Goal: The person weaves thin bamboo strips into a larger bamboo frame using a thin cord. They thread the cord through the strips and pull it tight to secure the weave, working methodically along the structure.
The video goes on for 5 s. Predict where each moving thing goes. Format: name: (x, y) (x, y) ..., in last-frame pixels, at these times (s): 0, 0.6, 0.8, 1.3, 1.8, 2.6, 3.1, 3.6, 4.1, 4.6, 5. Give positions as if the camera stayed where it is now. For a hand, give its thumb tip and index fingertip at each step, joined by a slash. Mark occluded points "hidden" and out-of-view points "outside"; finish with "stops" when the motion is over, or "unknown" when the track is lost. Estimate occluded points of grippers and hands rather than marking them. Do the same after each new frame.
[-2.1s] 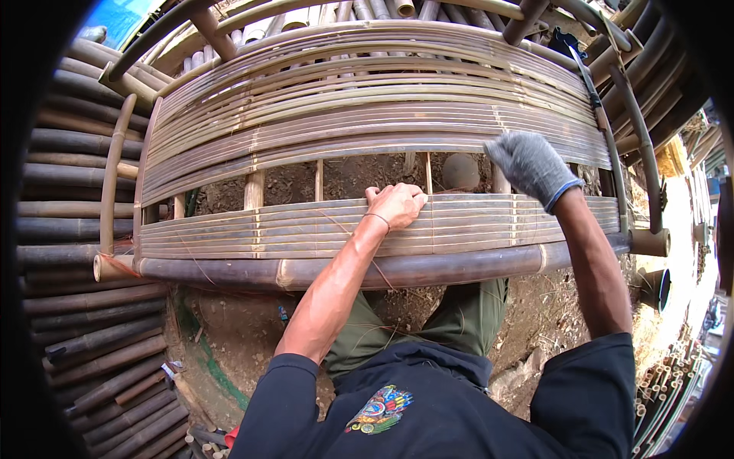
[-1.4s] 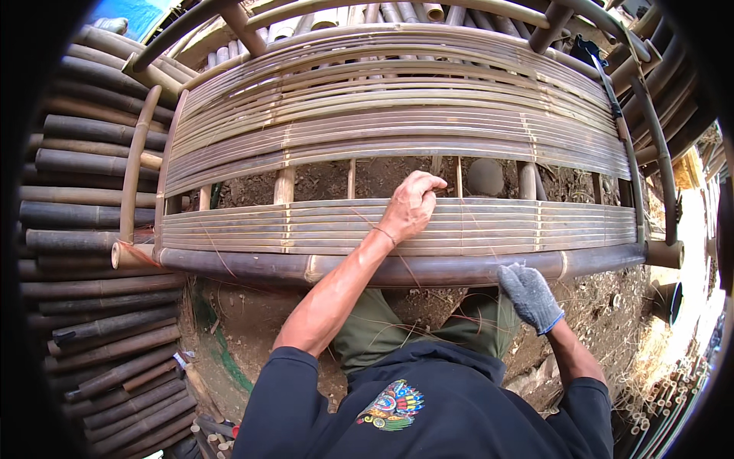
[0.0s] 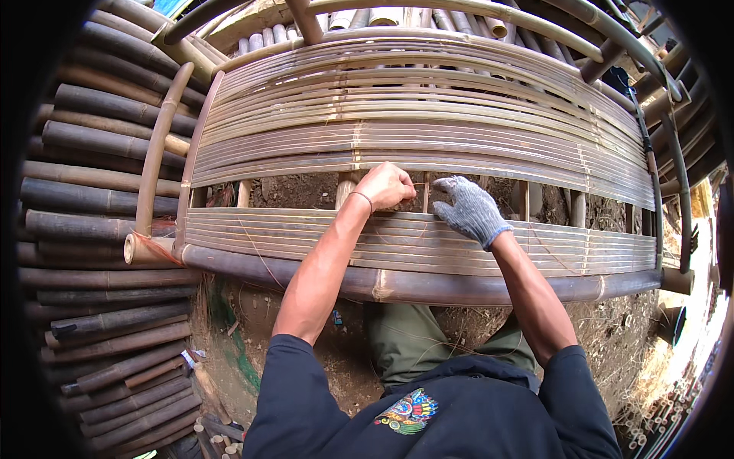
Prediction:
thin orange cord: (422, 195) (515, 260) (516, 261) (479, 276) (483, 289) (441, 234) (448, 231) (448, 233) (449, 234) (449, 233) (446, 216)
left hand: (416, 196)/(413, 197) (371, 233)/(371, 223) (404, 250)/(400, 246) (403, 231)/(397, 213) (447, 238)/(442, 240) (372, 188)/(369, 180) (350, 150)/(361, 159) (402, 257)/(397, 228) (409, 231)/(403, 227) (391, 200)/(383, 201) (408, 188)/(405, 185)
right hand: (435, 205)/(434, 189) (657, 345)/(653, 347) (650, 372)/(646, 377) (616, 391)/(617, 395) (581, 310)/(586, 299) (464, 249)/(473, 246) (462, 252)/(471, 251) (461, 254)/(470, 252) (461, 254)/(468, 253) (457, 258)/(467, 256) (476, 250)/(477, 253)

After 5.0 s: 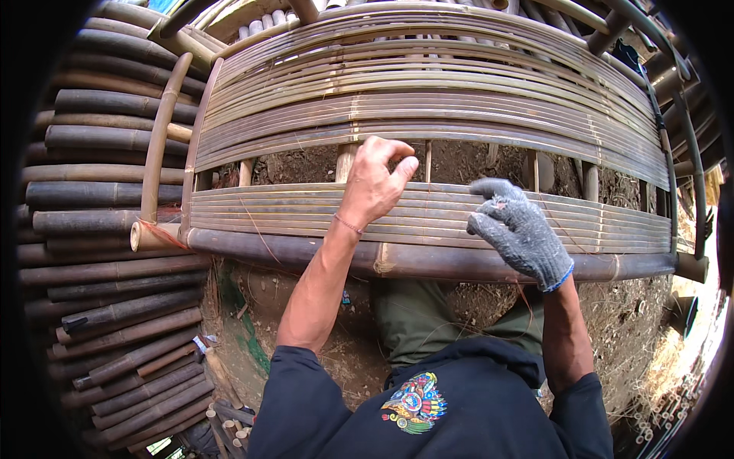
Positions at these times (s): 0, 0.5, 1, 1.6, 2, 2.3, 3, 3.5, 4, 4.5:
thin orange cord: (260, 235) (260, 235) (260, 235) (269, 236) (345, 298) (363, 312) (279, 187) (297, 174) (373, 271) (327, 281)
thin orange cord: (447, 184) (449, 213) (453, 224) (458, 236) (458, 236) hidden hidden hidden hidden hidden
left hand: (408, 157)/(406, 155) (421, 187)/(414, 196) (422, 192)/(418, 193) (283, 237)/(294, 255) (402, 340)/(415, 341) (455, 377)/(461, 356) (256, 177)/(259, 182) (262, 170)/(266, 171) (242, 250)/(238, 243) (241, 306)/(231, 303)
right hand: (481, 221)/(484, 225) (469, 235)/(484, 244) (483, 282)/(479, 269) (526, 229)/(511, 236) (591, 246)/(602, 221) (368, 335)/(343, 321) (299, 170)/(308, 170) (280, 173)/(288, 165) (421, 387)/(420, 373) (388, 269)/(383, 273)

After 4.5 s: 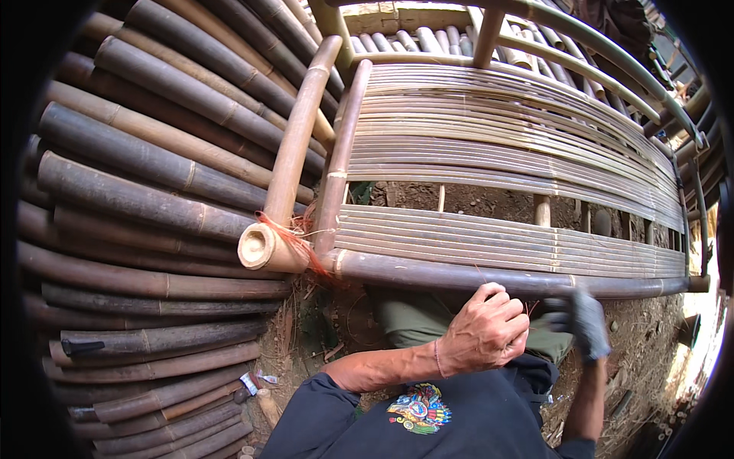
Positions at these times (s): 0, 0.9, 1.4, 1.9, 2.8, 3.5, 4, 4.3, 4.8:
thin orange cord: (531, 308) (462, 245) (470, 252) (454, 307) (454, 307) (437, 218) (519, 299) (524, 283) (468, 230)
long thin bamboo strip: (573, 199) (573, 199) (573, 199) (589, 219) (575, 223) (570, 221) stops
left hand: (521, 332)/(513, 331) (377, 195)/(367, 176) (426, 202)/(419, 180) (423, 198)/(410, 207) (464, 201)/(446, 168) (432, 202)/(427, 204) (439, 194)/(438, 200) (432, 204)/(429, 205) (438, 204)/(430, 208)
right hand: (577, 292)/(560, 298) (471, 262)/(481, 263) (494, 281)/(495, 278) (528, 200)/(529, 208) (671, 219)/(657, 219) (450, 210)/(450, 209) (578, 330)/(572, 323) (661, 407)/(659, 410) (489, 244)/(503, 227)

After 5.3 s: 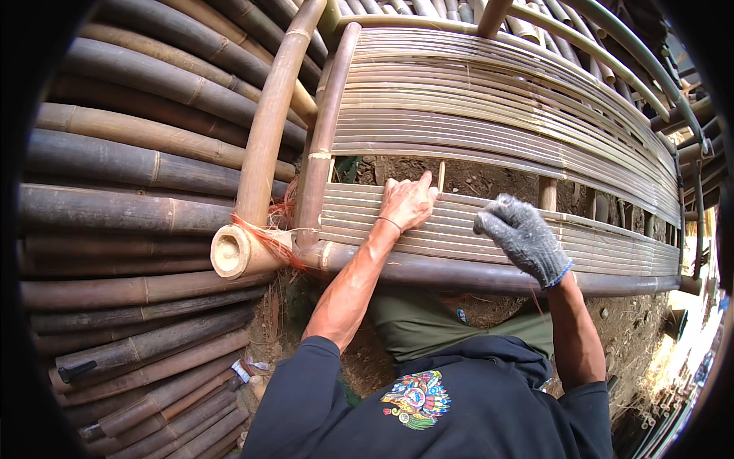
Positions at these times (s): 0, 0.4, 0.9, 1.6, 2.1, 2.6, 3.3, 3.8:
thin orange cord: (470, 218) (476, 223) (462, 235) (465, 254) stops
thin orange cord: hidden hidden hidden (559, 322) (596, 254) (567, 206) (603, 290) (601, 288)
long thin bamboo strip: (573, 218) (573, 218) (573, 218) (601, 224) (621, 230) (621, 230) (607, 228) (606, 229)
left hand: (434, 190)/(427, 178) (432, 189)/(426, 200) (428, 193)/(425, 182) (578, 236)/(589, 224) (596, 220)/(593, 216) (559, 216)/(554, 209) (575, 216)/(560, 224) (571, 223)/(562, 221)
right hand: (481, 221)/(484, 227) (488, 223)/(506, 234) (475, 277)/(476, 264) (600, 243)/(603, 235) (614, 285)/(605, 280) (568, 215)/(564, 213) (668, 396)/(661, 398) (628, 307)/(639, 299)

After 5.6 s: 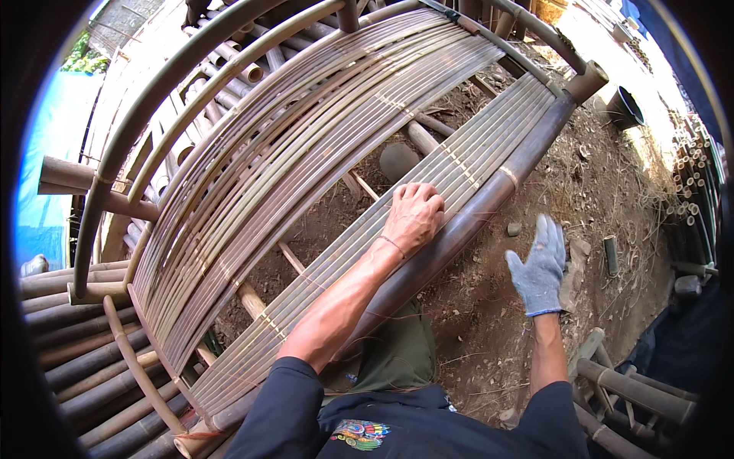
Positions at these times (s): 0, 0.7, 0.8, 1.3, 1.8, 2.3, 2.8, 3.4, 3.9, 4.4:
thin orange cord: (459, 216) (368, 194) (364, 191) (395, 195) (485, 215) (399, 201) (390, 184) (409, 218) (505, 192) (505, 192)
thin orange cord: hidden hidden hidden hidden hidden hidden hidden hidden (525, 123) (537, 106)
left hand: (443, 218)/(443, 208) (374, 203)/(371, 206) (375, 202)/(372, 206) (375, 189)/(376, 195) (373, 205)/(375, 220) (381, 203)/(377, 211) (385, 197)/(383, 201) (373, 206)/(366, 202) (351, 210)/(335, 196) (516, 110)/(508, 97)
right hand: (513, 253)/(541, 219) (379, 196)/(381, 196) (381, 195)/(384, 195) (420, 212)/(419, 208) (683, 257)/(690, 254) (402, 217)/(416, 207) (399, 135)/(418, 161) (441, 236)/(435, 229) (568, 136)/(580, 122) (580, 96)/(573, 101)

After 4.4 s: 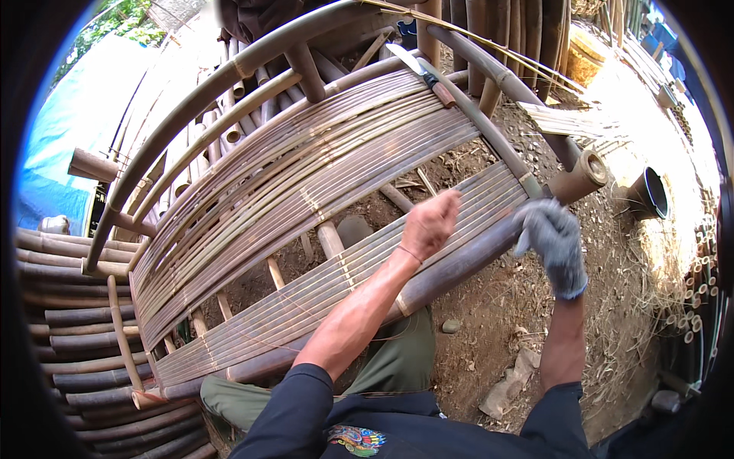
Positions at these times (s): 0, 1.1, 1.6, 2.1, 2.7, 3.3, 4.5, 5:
thin orange cord: (487, 212) (490, 215) (511, 241) (454, 214) (445, 226) (455, 259) (455, 259) hidden
long thin bamboo strip: (241, 273) (241, 273) (241, 273) (241, 273) (241, 273) (259, 294) (245, 297) (258, 292)
left hand: (450, 219)/(450, 199) (428, 188)/(426, 186) (430, 205)/(429, 215) (431, 206)/(425, 212) (432, 207)/(432, 210) (432, 213)/(421, 210) (296, 281)/(292, 276) (363, 241)/(365, 214)
right hand: (520, 222)/(512, 225) (671, 271)/(668, 267) (609, 279)/(624, 258) (461, 229)/(468, 229) (463, 255)/(460, 251) (457, 181)/(466, 186) (442, 175)/(451, 184) (596, 233)/(585, 237)

